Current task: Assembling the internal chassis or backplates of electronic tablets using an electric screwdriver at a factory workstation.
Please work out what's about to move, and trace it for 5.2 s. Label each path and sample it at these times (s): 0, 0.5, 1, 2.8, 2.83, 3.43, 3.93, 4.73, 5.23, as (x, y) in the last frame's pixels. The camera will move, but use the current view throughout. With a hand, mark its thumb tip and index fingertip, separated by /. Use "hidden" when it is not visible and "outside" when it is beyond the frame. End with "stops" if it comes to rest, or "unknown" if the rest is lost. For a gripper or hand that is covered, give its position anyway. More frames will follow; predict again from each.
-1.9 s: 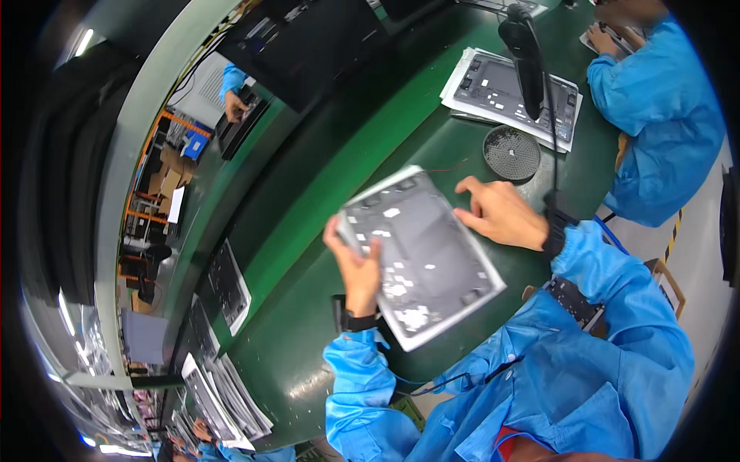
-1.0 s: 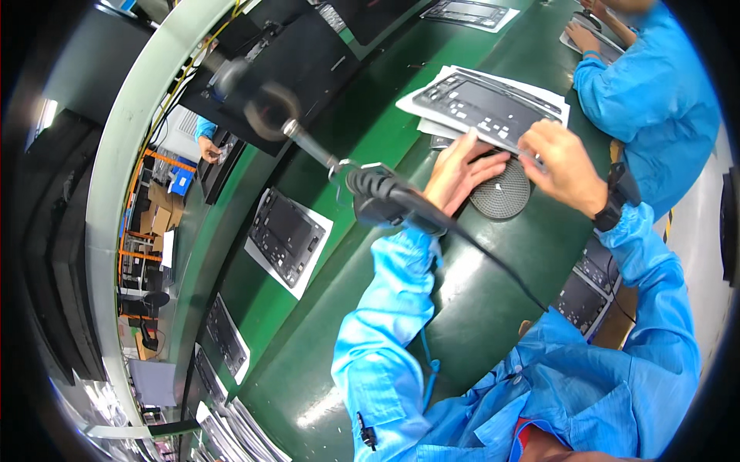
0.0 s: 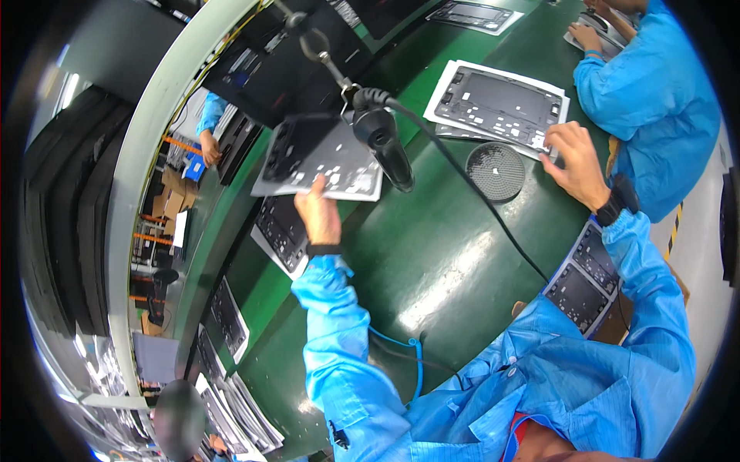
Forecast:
black electric screwdriver: (380, 141) (468, 105) (536, 80) (484, 143) (482, 143) (482, 141) (480, 146) (479, 146) (557, 116)
tablet chassis on white sheet: (320, 158) (418, 285) (465, 269) (477, 276) (475, 278) (474, 278) (473, 279) (475, 280) (474, 274)
stack of tablet chassis with white sheets: (499, 106) (471, 102) stops
left hand: (321, 174)/(317, 165) (396, 311)/(395, 295) (426, 254)/(406, 240) (438, 233)/(429, 225) (437, 234)/(428, 226) (437, 235)/(428, 226) (436, 235)/(427, 227) (436, 237)/(427, 228) (433, 242)/(426, 234)
right hand: (549, 156)/(553, 146) (419, 154)/(413, 121) (494, 92)/(489, 93) (405, 180)/(406, 172) (404, 181)/(405, 173) (401, 182)/(402, 177) (397, 191)/(400, 183) (395, 193)/(400, 186) (497, 118)/(491, 124)

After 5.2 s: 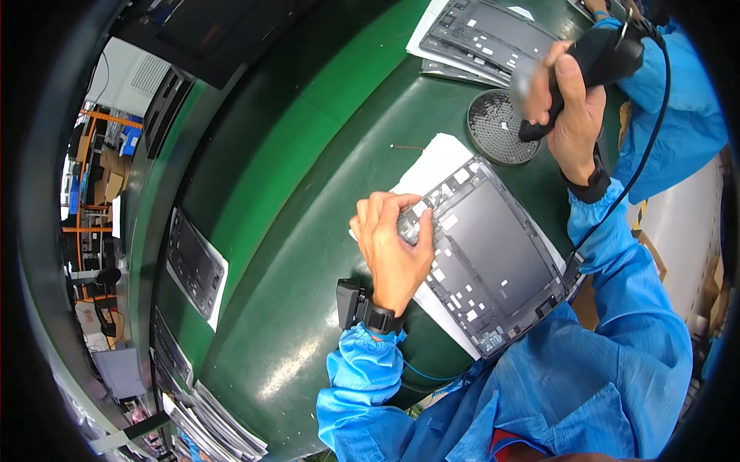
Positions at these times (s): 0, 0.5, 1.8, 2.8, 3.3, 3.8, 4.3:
black electric screwdriver: (584, 72) (577, 77) (454, 99) (449, 104) (446, 109) (441, 59) (504, 7)
tablet chassis on white sheet: (486, 256) (484, 252) (485, 270) (486, 272) (485, 274) (484, 265) (438, 274)
left hand: (425, 213)/(417, 203) (424, 214)/(415, 202) (433, 207)/(409, 202) (432, 206)/(405, 197) (432, 208)/(408, 202) (405, 214)/(374, 196) (326, 209)/(311, 204)
right hand: (560, 53)/(540, 60) (549, 64)/(534, 72) (373, 152)/(371, 148) (363, 169)/(371, 161) (361, 174)/(371, 167) (381, 114)/(377, 100) (470, 207)/(474, 182)

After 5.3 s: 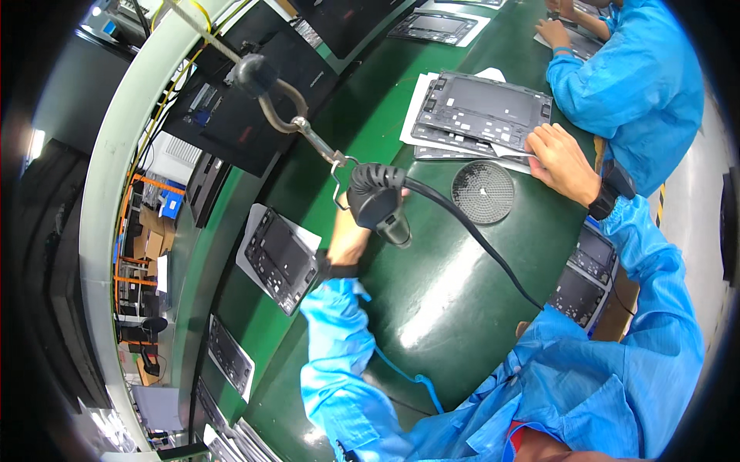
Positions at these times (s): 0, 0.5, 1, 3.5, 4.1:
black electric screwdriver: (379, 206) (379, 206) (379, 206) (536, 99) (534, 98)
tablet chassis on white sheet: hidden (481, 123) (404, 110) (472, 298) (471, 300)
stack of tablet chassis with white sheets: (483, 111) (479, 88) (460, 119) stops
left hand: (384, 185)/(395, 175) (470, 88)/(515, 94) (407, 133)/(378, 105) (422, 274)/(415, 266) (424, 274)/(416, 267)
right hand: (537, 159)/(537, 149) (519, 111)/(520, 96) (507, 197)/(472, 99) (501, 104)/(495, 112) (498, 105)/(492, 107)

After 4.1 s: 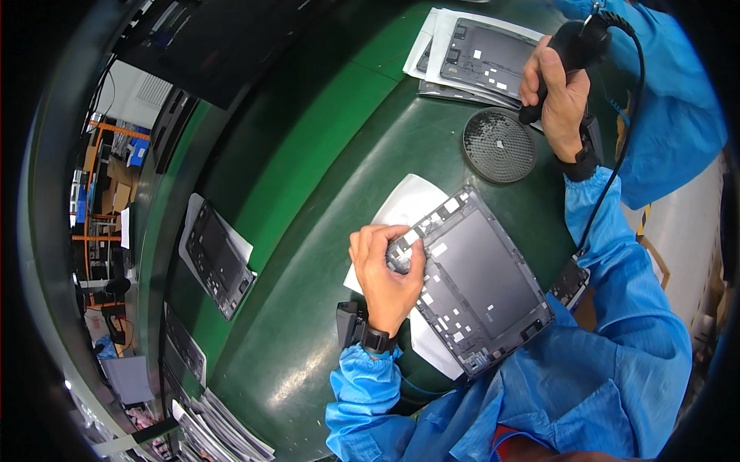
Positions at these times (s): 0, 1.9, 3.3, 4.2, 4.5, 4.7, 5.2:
black electric screwdriver: (567, 60) (444, 143) (586, 71) (588, 63) (546, 97) (443, 142) (436, 144)
tablet chassis on white sheet: (472, 281) (472, 294) (473, 281) (473, 282) (471, 283) (475, 293) (474, 296)
right hand: (543, 50)/(531, 52) (381, 189)/(386, 183) (567, 61)/(550, 60) (560, 59)/(547, 57) (523, 106)/(477, 91) (367, 207)/(361, 185) (359, 207)/(358, 191)

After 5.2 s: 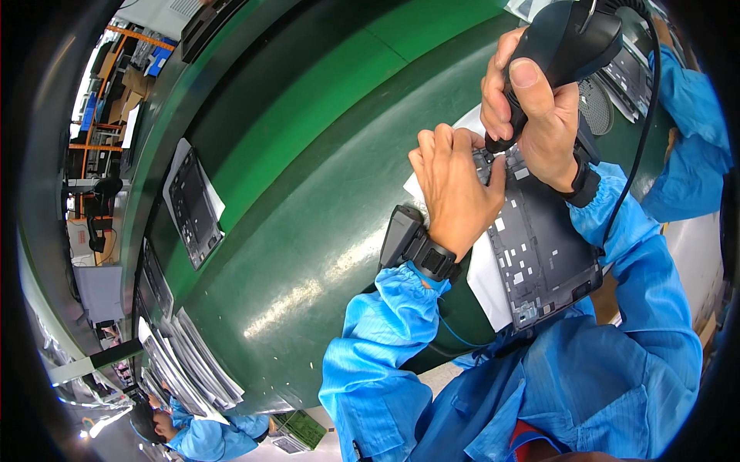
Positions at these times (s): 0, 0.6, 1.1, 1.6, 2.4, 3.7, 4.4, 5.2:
black electric screwdriver: (555, 60) (547, 68) (545, 70) (544, 71) (628, 18) stops
tablet chassis on white sheet: (539, 236) (537, 238) (533, 239) (532, 239) (555, 245) (476, 237) (260, 108) (255, 100)
stack of tablet chassis with white sheets: (624, 75) (624, 75) (624, 75) (624, 75) (624, 75) (624, 75) (624, 75) (620, 43)
left hand: (496, 162)/(480, 147) (496, 163)/(479, 146) (495, 162)/(478, 141) (496, 162)/(480, 146) (421, 144)/(410, 141) (380, 204)/(399, 186) (236, 115)/(235, 113) (525, 55)/(530, 49)
right hand: (516, 59)/(491, 59) (501, 78)/(483, 68) (500, 79)/(489, 77) (496, 78)/(485, 77) (569, 193)/(582, 170) (483, 145)/(486, 118) (645, 148)/(654, 130) (635, 124)/(643, 99)

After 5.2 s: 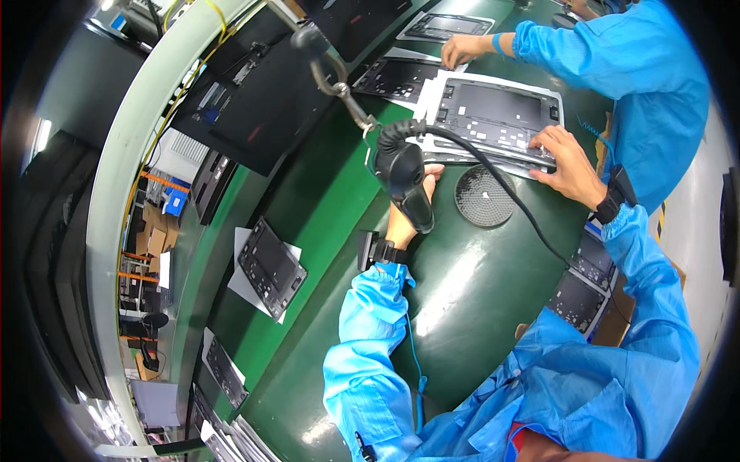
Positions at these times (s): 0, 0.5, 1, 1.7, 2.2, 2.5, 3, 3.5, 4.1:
black electric screwdriver: (404, 179) (404, 179) (404, 179) (404, 179) (506, 87) (527, 100) (533, 106) (532, 100) (531, 99)
tablet chassis on white sheet: hidden hidden (490, 144) (352, 127) (444, 311) (464, 302) stops
stack of tablet chassis with white sheets: (494, 115) (501, 117) (490, 101) (453, 130) stops
left hand: (430, 176)/(435, 166) (467, 170)/(470, 156) (458, 148)/(462, 144) (353, 142)/(347, 135) (419, 333)/(413, 311) (422, 324)/(401, 315) (418, 275)/(411, 266) stops
right hand: (542, 173)/(537, 147) (567, 154)/(561, 147) (562, 123)/(555, 115) (496, 208)/(475, 110) (474, 107)/(467, 95) (497, 112)/(488, 109) (495, 111)/(490, 116) stops

